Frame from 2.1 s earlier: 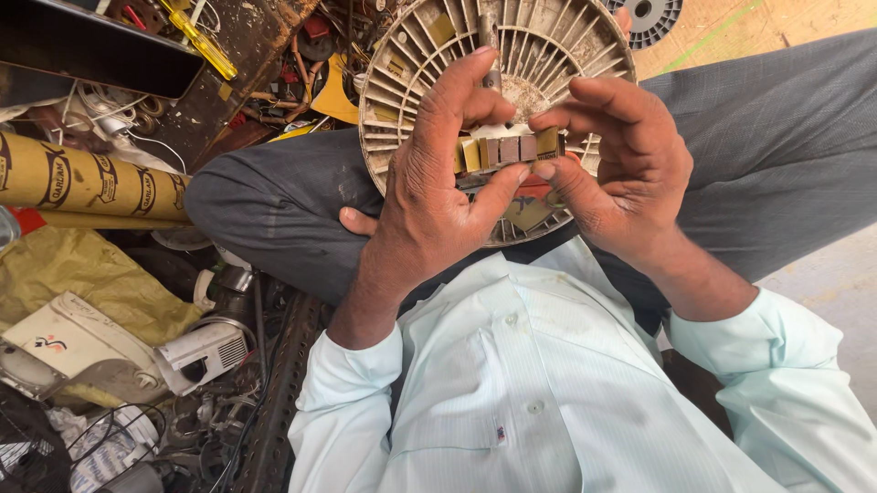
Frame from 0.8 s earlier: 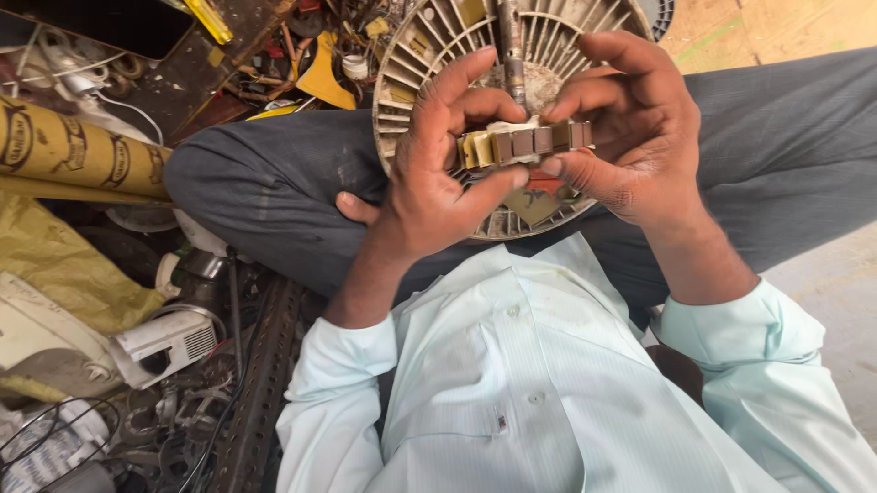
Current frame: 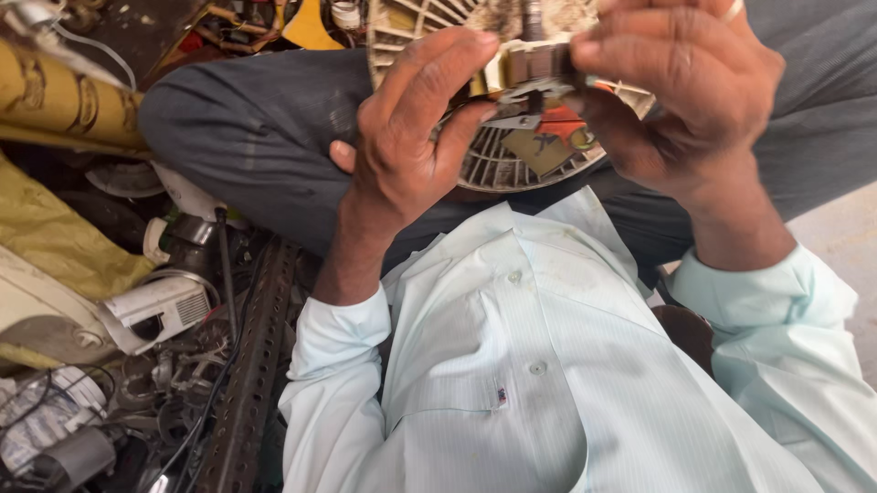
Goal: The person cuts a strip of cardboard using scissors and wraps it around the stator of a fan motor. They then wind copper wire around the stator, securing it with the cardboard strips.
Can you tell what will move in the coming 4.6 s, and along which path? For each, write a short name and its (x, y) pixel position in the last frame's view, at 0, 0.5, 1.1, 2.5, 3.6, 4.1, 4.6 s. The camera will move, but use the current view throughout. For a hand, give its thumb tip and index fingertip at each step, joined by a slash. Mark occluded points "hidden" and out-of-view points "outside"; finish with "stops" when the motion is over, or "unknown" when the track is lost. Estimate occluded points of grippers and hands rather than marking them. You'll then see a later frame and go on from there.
fan motor stator with shaft: (532, 66) (533, 99) (533, 99) (533, 99) hidden hidden hidden
left hand: (501, 104)/(493, 40) (461, 118)/(433, 79) (426, 154)/(409, 146) (397, 143)/(391, 140) (395, 140)/(381, 135) (398, 135)/(381, 127) (392, 151)/(390, 131)
right hand: (573, 78)/(584, 50) (510, 189)/(484, 163) (580, 150)/(553, 124) (489, 210)/(514, 190) (550, 209)/(558, 192) (541, 213)/(565, 201) (613, 255)/(579, 242)

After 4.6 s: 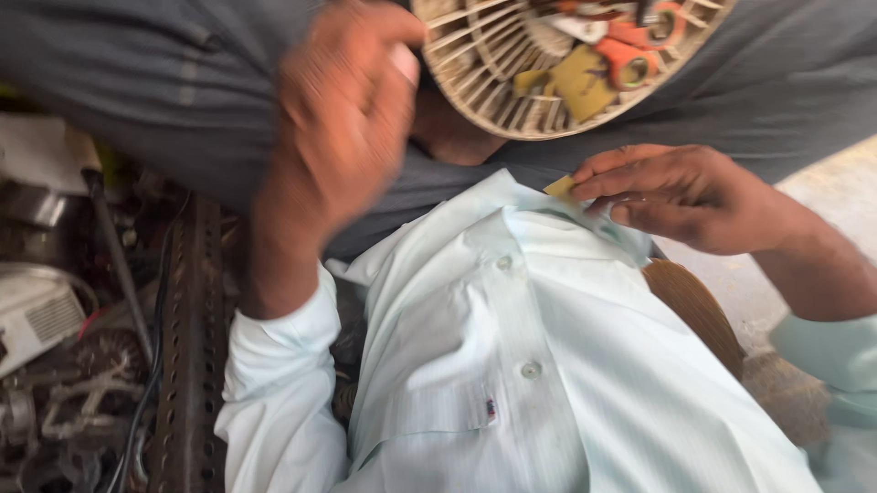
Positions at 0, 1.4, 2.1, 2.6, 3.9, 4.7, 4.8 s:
small yellow cardboard strip: (560, 189) outside outside outside hidden hidden hidden
left hand: (413, 66)/(416, 36) (683, 14)/outside outside outside outside outside outside
right hand: (628, 214)/(594, 200) (685, 8)/outside (670, 7)/outside outside outside (662, 5)/outside (658, 1)/outside

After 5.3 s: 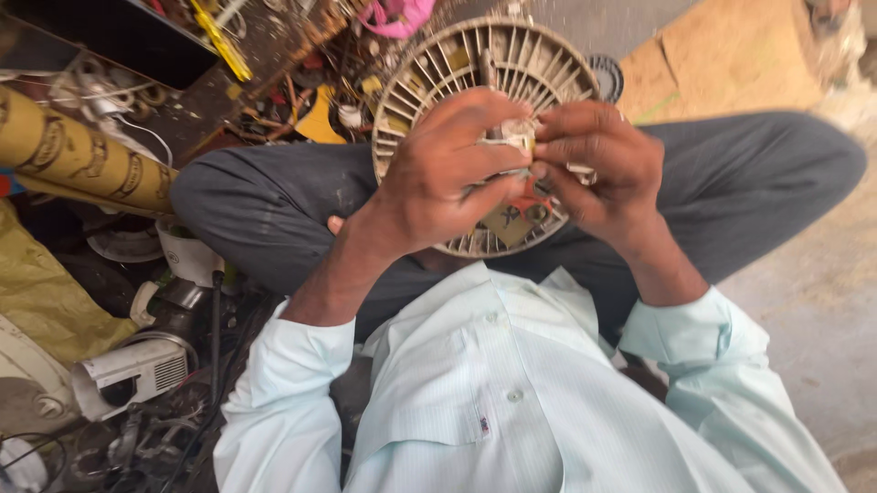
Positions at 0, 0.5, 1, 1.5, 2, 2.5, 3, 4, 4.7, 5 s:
fan motor stator with shaft: (518, 142) (494, 155) (504, 145) (506, 161) (485, 160) (482, 181) (504, 173) (482, 178) (474, 165) (481, 177)
left hand: (517, 190)/(519, 159) (482, 172)/(461, 101) (496, 170)/(489, 149) (501, 182)/(502, 163) (465, 209)/(464, 195) (468, 209)/(453, 211) (490, 123)/(475, 113) (503, 114)/(471, 107) (491, 104)/(484, 95) (494, 203)/(497, 178)
right hand: (537, 161)/(540, 148) (536, 164)/(546, 152) (525, 157)/(538, 136) (529, 169)/(538, 152) (553, 159)/(554, 135) (497, 160)/(482, 157) (549, 116)/(551, 108) (507, 82)/(518, 60) (532, 148)/(534, 120) (552, 121)/(558, 112)

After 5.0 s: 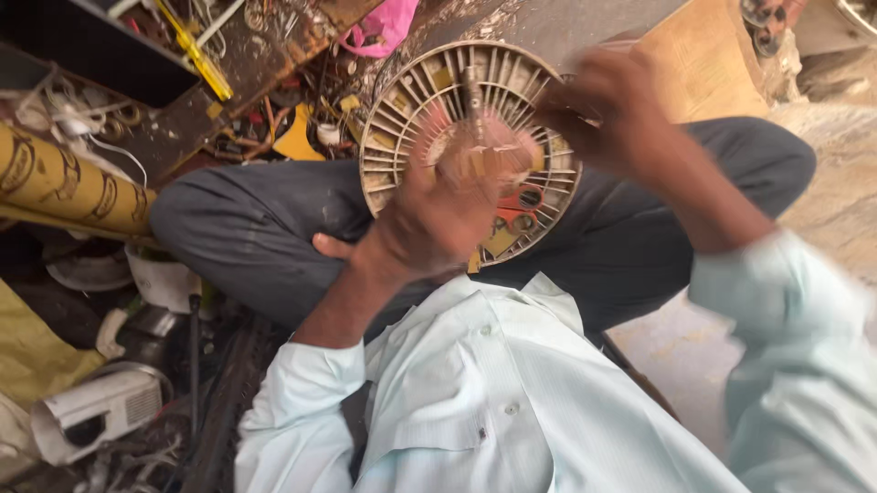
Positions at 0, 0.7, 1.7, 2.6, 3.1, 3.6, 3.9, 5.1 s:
fan motor stator with shaft: (482, 162) (493, 158) (485, 156) (488, 168) (489, 168) (475, 148) (476, 149) (494, 130)
left hand: (495, 186)/(498, 161) (496, 103)/(485, 92) (489, 177)/(491, 171) (503, 186)/(512, 173) (470, 118)/(473, 100) (458, 105)/(458, 96) (471, 178)/(464, 140) (477, 159)/(480, 127)
right hand: (539, 115)/(545, 106) (520, 63)/(514, 61) (516, 58)/(520, 44) (563, 211)/(575, 228) (555, 226)/(545, 209) (538, 229)/(521, 219) (521, 59)/(531, 47) (525, 150)/(532, 120)

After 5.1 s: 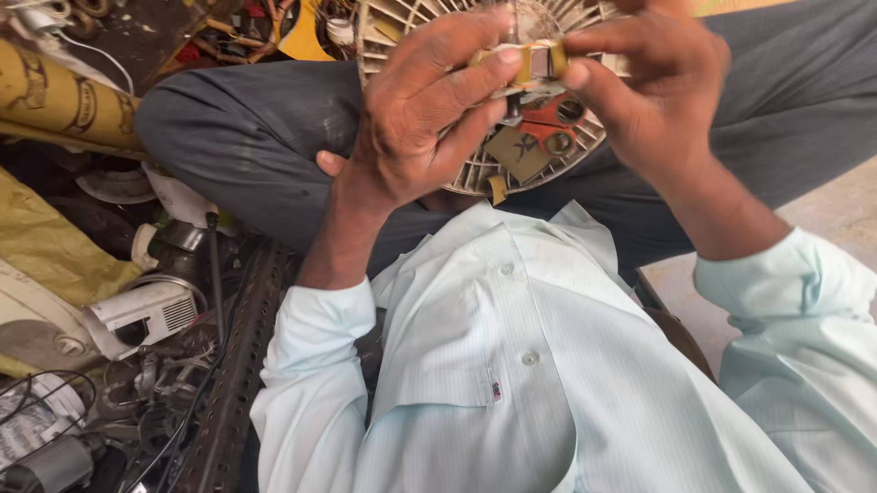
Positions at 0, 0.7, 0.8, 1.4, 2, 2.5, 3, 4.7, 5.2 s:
fan motor stator with shaft: (528, 64) (495, 114) (495, 114) (495, 114) (495, 114) (495, 114) (495, 114) (495, 114) (520, 102)
cardboard piece with black mark: (518, 152) (518, 152) (510, 148) (527, 151) (538, 173) (455, 169) hidden hidden hidden
small yellow cardboard strip: hidden (409, 152) (461, 181) hidden hidden hidden hidden hidden hidden
left hand: (503, 104)/(508, 63) (441, 172)/(436, 163) (478, 210)/(465, 205) (515, 177)/(509, 180) (536, 226)/(519, 214) (418, 206)/(413, 208) (252, 49)/(241, 37) unknown
right hand: (567, 91)/(581, 48) (516, 194)/(493, 172) (525, 185)/(520, 169) (535, 188)/(537, 183) (533, 218)/(542, 203) (497, 240)/(487, 220) (635, 121)/(645, 108) (636, 129)/(655, 69) (562, 96)/(509, 44)

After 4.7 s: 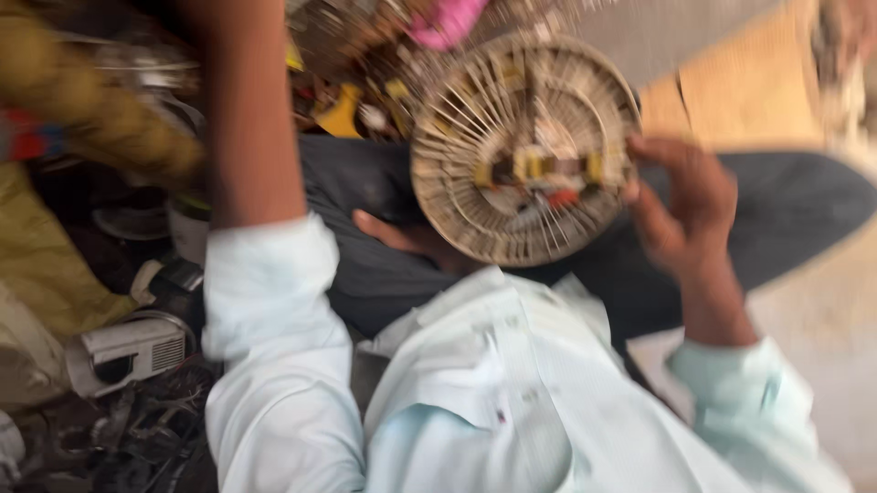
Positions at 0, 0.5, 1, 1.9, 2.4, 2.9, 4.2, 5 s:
fan motor stator with shaft: (541, 167) (535, 150) (519, 155) (527, 155) (526, 152) (540, 153) (584, 155) (528, 153)
right hand: (620, 181)/(635, 139) (566, 149)/(530, 107) (565, 60)/(568, 51) (604, 137)/(608, 127) (583, 165)/(580, 154) (573, 203)/(575, 194) (591, 65)/(610, 68) (561, 238)/(554, 228)

